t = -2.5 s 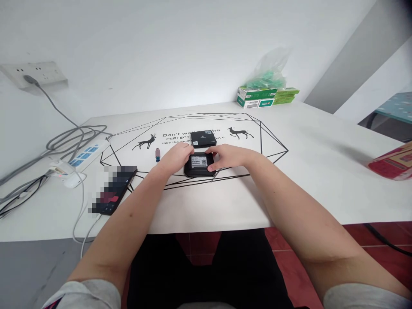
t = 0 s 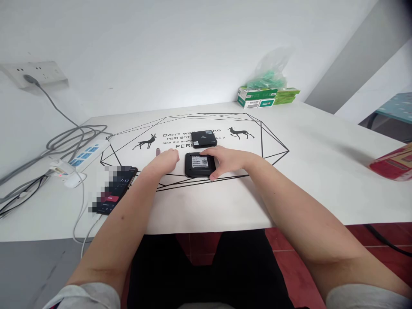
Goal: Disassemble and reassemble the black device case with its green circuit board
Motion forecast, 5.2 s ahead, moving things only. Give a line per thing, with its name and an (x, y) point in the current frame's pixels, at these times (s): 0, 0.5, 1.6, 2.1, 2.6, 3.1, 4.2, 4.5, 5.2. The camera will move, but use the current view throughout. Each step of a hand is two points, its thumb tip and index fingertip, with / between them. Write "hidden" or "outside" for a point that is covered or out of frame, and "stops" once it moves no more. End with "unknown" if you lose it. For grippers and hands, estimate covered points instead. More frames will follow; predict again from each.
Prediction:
right hand: (210, 180)/(198, 155) (210, 180)/(198, 155) (211, 181)/(198, 155) (203, 172)/(198, 149) (202, 167)/(201, 155) (197, 161)/(194, 154) (197, 154)/(195, 156) (205, 151)/(202, 154) (205, 152)/(201, 157)

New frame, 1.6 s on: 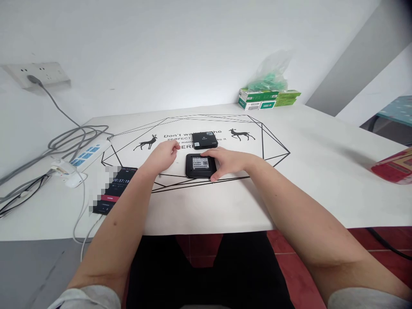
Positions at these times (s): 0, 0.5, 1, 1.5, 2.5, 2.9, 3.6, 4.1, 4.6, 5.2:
green and black handled screwdriver: hidden hidden hidden hidden (234, 157) hidden hidden hidden (225, 163) (221, 135)
left hand: (173, 154)/(178, 153) (175, 162)/(174, 165) (174, 161)/(177, 166) (178, 153)/(178, 156) (191, 151)/(189, 160) (189, 157)/(188, 154) (189, 158)/(188, 156) (189, 157)/(188, 154) (196, 177)/(195, 153) (208, 186)/(203, 156)
right hand: (211, 182)/(199, 156) (204, 173)/(200, 150) (203, 168)/(202, 156) (198, 162)/(195, 155) (198, 154)/(196, 157) (206, 152)/(203, 155) (206, 153)/(202, 158) (207, 154)/(200, 157) (216, 163)/(222, 161) (217, 132)/(220, 116)

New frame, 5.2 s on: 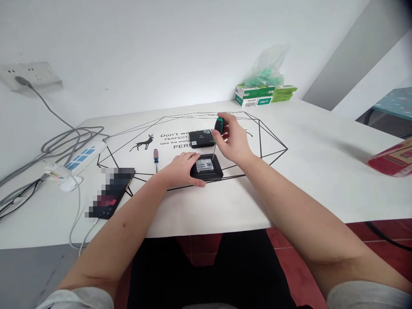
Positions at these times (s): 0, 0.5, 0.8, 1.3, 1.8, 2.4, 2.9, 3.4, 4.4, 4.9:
right hand: (213, 131)/(216, 114) (211, 133)/(217, 117) (210, 135)/(215, 120) (207, 137)/(210, 121) (214, 130)/(217, 124) (218, 130)/(209, 123) (216, 129)/(214, 122) (214, 130)/(214, 125) (213, 133)/(207, 124) (217, 130)/(208, 123)

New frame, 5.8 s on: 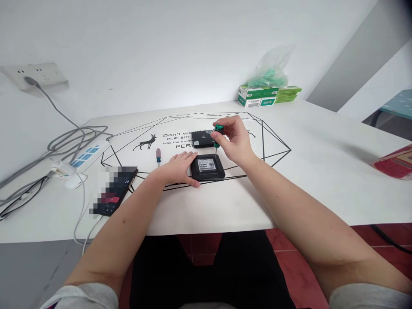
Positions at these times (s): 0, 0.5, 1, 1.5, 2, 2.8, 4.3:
green and black handled screwdriver: (218, 137) (215, 138) (217, 138) (217, 138) (219, 133) (213, 135) (198, 140)
left hand: (202, 187)/(198, 153) (202, 187)/(198, 153) (202, 187)/(197, 153) (202, 187)/(197, 153) (202, 187)/(197, 154) (207, 187)/(205, 160) unknown
right hand: (212, 134)/(216, 126) (215, 133)/(213, 127) (212, 135)/(215, 127) (213, 134)/(216, 128) (213, 134)/(219, 121) (211, 136)/(216, 122) (199, 134)/(191, 128)

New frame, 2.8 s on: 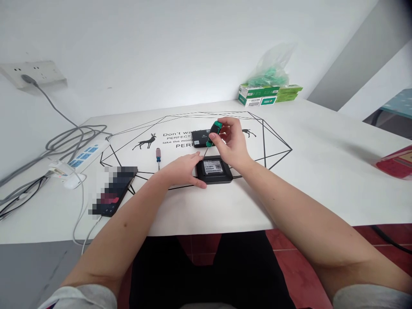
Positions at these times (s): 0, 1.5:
green and black handled screwdriver: (213, 135) (198, 140)
right hand: (211, 135)/(217, 122) (199, 134)/(191, 127)

